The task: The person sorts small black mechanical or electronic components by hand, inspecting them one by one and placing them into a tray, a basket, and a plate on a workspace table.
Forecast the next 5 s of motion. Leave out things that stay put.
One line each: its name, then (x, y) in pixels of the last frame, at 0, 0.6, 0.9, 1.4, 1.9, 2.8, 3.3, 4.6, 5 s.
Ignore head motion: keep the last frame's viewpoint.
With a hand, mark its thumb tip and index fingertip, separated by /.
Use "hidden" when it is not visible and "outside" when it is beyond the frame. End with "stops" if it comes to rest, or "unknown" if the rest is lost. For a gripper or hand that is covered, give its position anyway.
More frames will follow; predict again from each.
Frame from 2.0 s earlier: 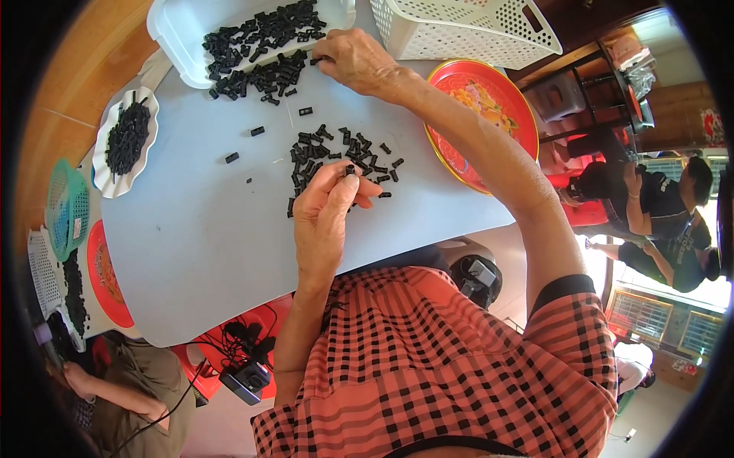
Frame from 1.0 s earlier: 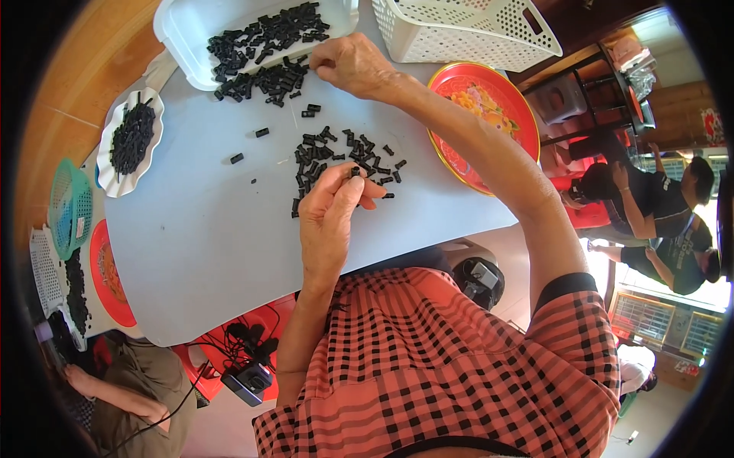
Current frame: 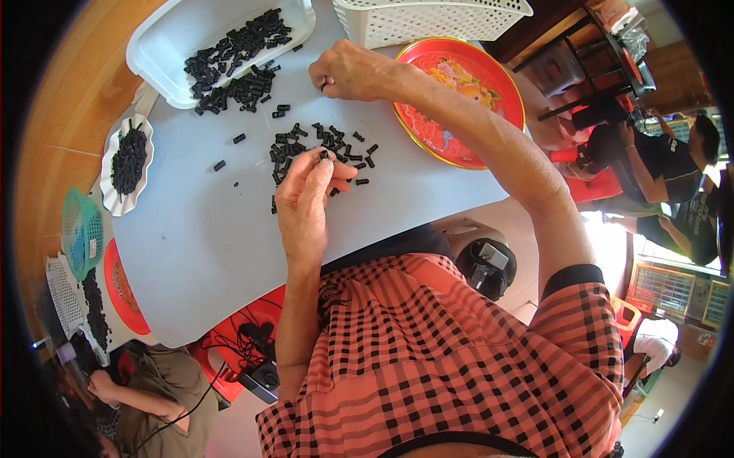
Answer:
small black cylindrical housing: (325, 155) (306, 145) (309, 143) (318, 148) (336, 152) (355, 154) (346, 148) hidden hidden
small black cylindrical housing: (278, 114) (278, 114) (278, 114) (278, 114) (278, 114) (278, 114) (278, 114) (278, 114) (298, 128)
thin black insert pin: (323, 86) (309, 136) (322, 143) (327, 137) (334, 141) (354, 144) hidden hidden hidden
left hand: (324, 161)/(335, 156) (304, 154)/(317, 143) (308, 151)/(320, 139) (322, 156)/(330, 145) (331, 160)/(348, 147) (335, 151)/(358, 154) (335, 157)/(351, 145) (302, 166)/(332, 160) (307, 166)/(309, 154)
right hand: (328, 84)/(324, 82) (319, 131)/(312, 131) (332, 147)/(332, 144) (344, 146)/(339, 142) (336, 134)/(329, 133) (359, 135)/(349, 136) (356, 176)/(335, 131) (291, 95)/(273, 84) (302, 113)/(298, 106)

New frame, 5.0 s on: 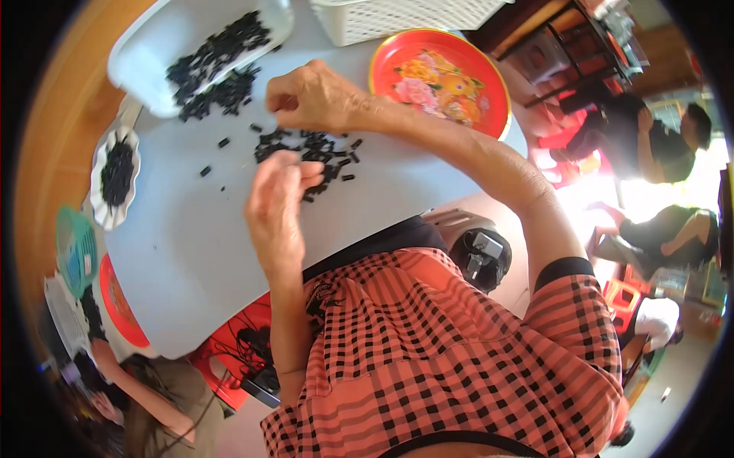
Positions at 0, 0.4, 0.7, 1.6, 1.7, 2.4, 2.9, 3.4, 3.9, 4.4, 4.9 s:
small black cylindrical housing: (277, 129) (302, 145) (308, 146) (331, 146) (330, 146) (314, 163) (303, 171) (303, 163) (307, 155) (316, 151) (321, 150)
thin black insert pin: hidden hidden hidden hidden hidden hidden hidden (308, 107) (300, 138) (306, 141) hidden
left hand: (290, 168)/(292, 155) (304, 150)/(307, 141) (311, 148)/(325, 141) (332, 148)/(343, 144) (332, 149)/(341, 145) (313, 168)/(325, 163) (299, 177)/(315, 171) (299, 171)/(315, 163) (302, 162)/(320, 156) (311, 159)/(325, 146) (316, 155)/(332, 143)
right hand: (283, 114)/(279, 107) (326, 136)/(327, 131) (379, 91)/(377, 87) (350, 141)/(340, 139) (348, 142)/(337, 139) (310, 117)/(303, 111) (293, 122)/(286, 119) (317, 106)/(312, 98) (306, 141)/(295, 135) (312, 139)/(307, 136) (325, 136)/(324, 134)

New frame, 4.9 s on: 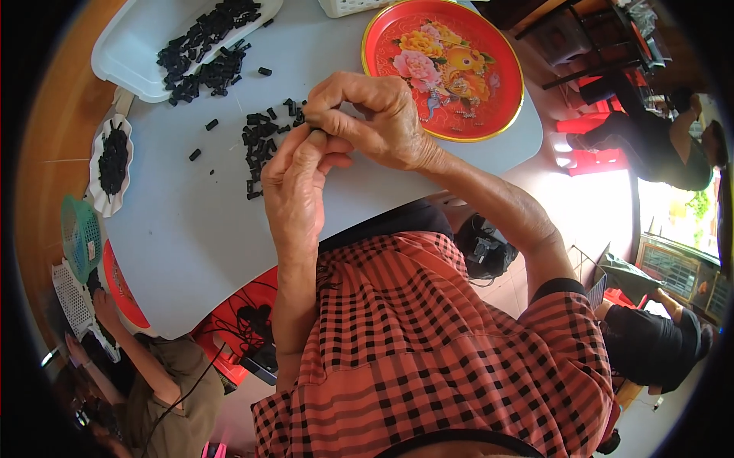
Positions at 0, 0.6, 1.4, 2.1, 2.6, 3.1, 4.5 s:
small black cylindrical housing: (315, 128) (304, 126) (316, 128) (321, 132) (324, 135) (327, 85) hidden
left hand: (309, 134)/(327, 121) (301, 139)/(317, 125) (304, 130)/(330, 125) (317, 131)/(335, 123) (313, 139)/(335, 135) (292, 107)/(331, 97) (297, 125)/(302, 116)
right hand: (317, 114)/(317, 111) (322, 145)/(296, 108) (327, 149)/(307, 114) (331, 153)/(329, 120) (330, 158)/(319, 123) (328, 101)/(326, 68) (335, 101)/(331, 96)

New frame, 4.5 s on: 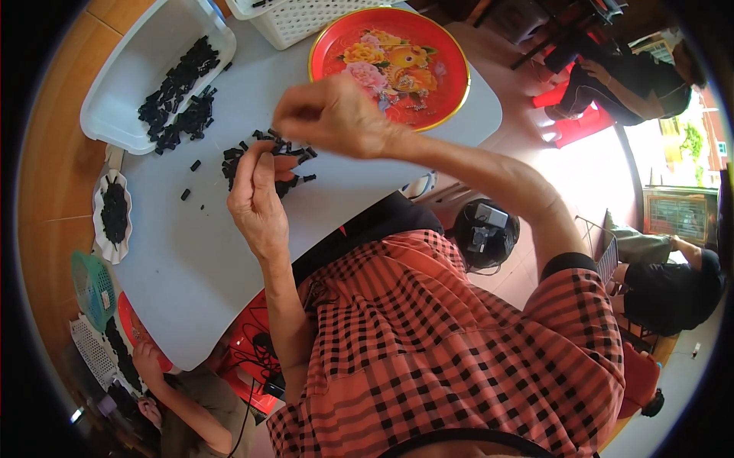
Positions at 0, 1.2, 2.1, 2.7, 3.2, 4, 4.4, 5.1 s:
small black cylindrical housing: hidden (280, 150) (273, 151) (243, 181) (246, 179) (277, 159) (281, 156) (281, 151)
thin black insert pin: hidden hidden hidden (212, 118) (237, 134) (267, 151) (272, 148) hidden
left hand: (262, 154)/(267, 146) (264, 158)/(283, 143) (264, 162)/(271, 143) (240, 191)/(247, 174) (245, 188)/(250, 173) (270, 170)/(282, 154) (274, 166)/(286, 150) (274, 162)/(287, 146)
right hand: (290, 126)/(287, 122) (309, 128)/(296, 122) (278, 141)/(268, 145) (218, 117)/(209, 115) (246, 131)/(241, 128) (278, 145)/(267, 146) (277, 147)/(272, 144) (287, 148)/(274, 138)

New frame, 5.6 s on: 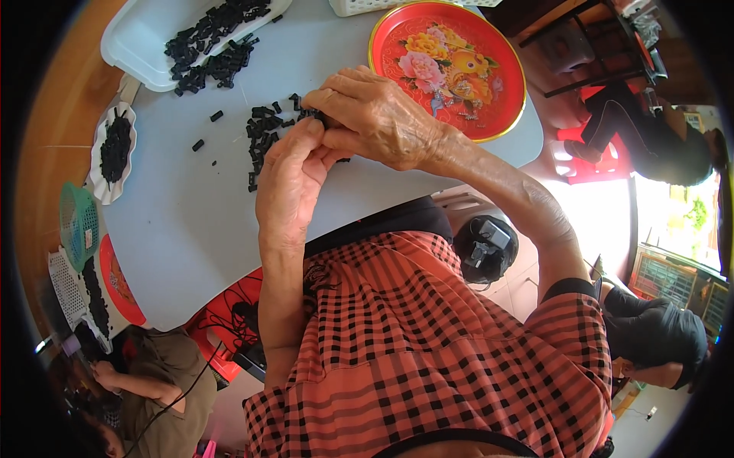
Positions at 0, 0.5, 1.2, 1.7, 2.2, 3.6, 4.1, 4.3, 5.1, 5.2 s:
small black cylindrical housing: (217, 116) (217, 116) (217, 116) (217, 116) (217, 116) (296, 131) (335, 125) (337, 124) (295, 141) (295, 143)
left hand: (312, 126)/(332, 121) (314, 120)/(327, 121) (315, 131)/(337, 120) (316, 125)/(341, 114) (303, 138)/(329, 128) (302, 136)/(308, 125) (335, 132)/(342, 121) (336, 129)/(346, 119) (285, 148)/(296, 136) (284, 150)/(294, 136)
right hand: (328, 136)/(313, 104) (331, 137)/(321, 106) (330, 144)/(313, 107) (333, 146)/(329, 116) (276, 9)/outside (390, 73)/(387, 71) (398, 84)/(394, 78) (368, 91)/(360, 82) (255, 75)/(244, 70) (244, 70)/(231, 67)

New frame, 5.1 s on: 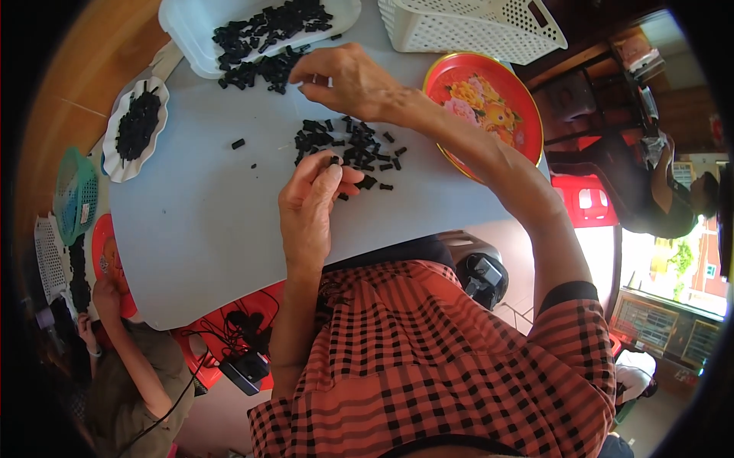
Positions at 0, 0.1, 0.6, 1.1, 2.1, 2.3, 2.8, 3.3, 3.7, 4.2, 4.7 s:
small black cylindrical housing: (335, 160) (335, 162) (334, 162) (335, 162) (318, 157) (317, 148) (329, 147) (352, 148) (363, 148) (365, 148) (361, 140)
thin black insert pin: hidden hidden hidden hidden (310, 89) (310, 92) (332, 138) (358, 138) (368, 136) (371, 139) hidden
left hand: (332, 165)/(339, 155) (332, 167)/(338, 155) (331, 169)/(340, 155) (333, 170)/(340, 155) (316, 166)/(324, 151) (317, 156)/(325, 144) (328, 152)/(339, 143) (344, 150)/(363, 149) (351, 148)/(374, 144) (357, 150)/(376, 145) (354, 148)/(370, 139)
right hand: (308, 87)/(297, 80) (296, 79)/(283, 73) (316, 71)/(308, 68) (312, 93)/(298, 88) (312, 97)/(305, 91) (318, 93)/(312, 88) (343, 138)/(330, 133) (363, 133)/(354, 132) (373, 130)/(367, 130) (379, 134)/(370, 133) (375, 166)/(364, 122)

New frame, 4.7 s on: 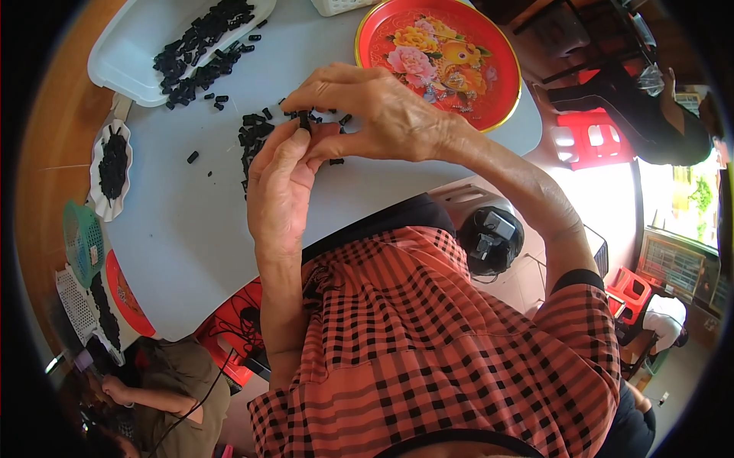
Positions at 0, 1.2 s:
left hand: (293, 132)/(312, 117) (261, 133)/(286, 117)
right hand: (317, 145)/(291, 104) outside

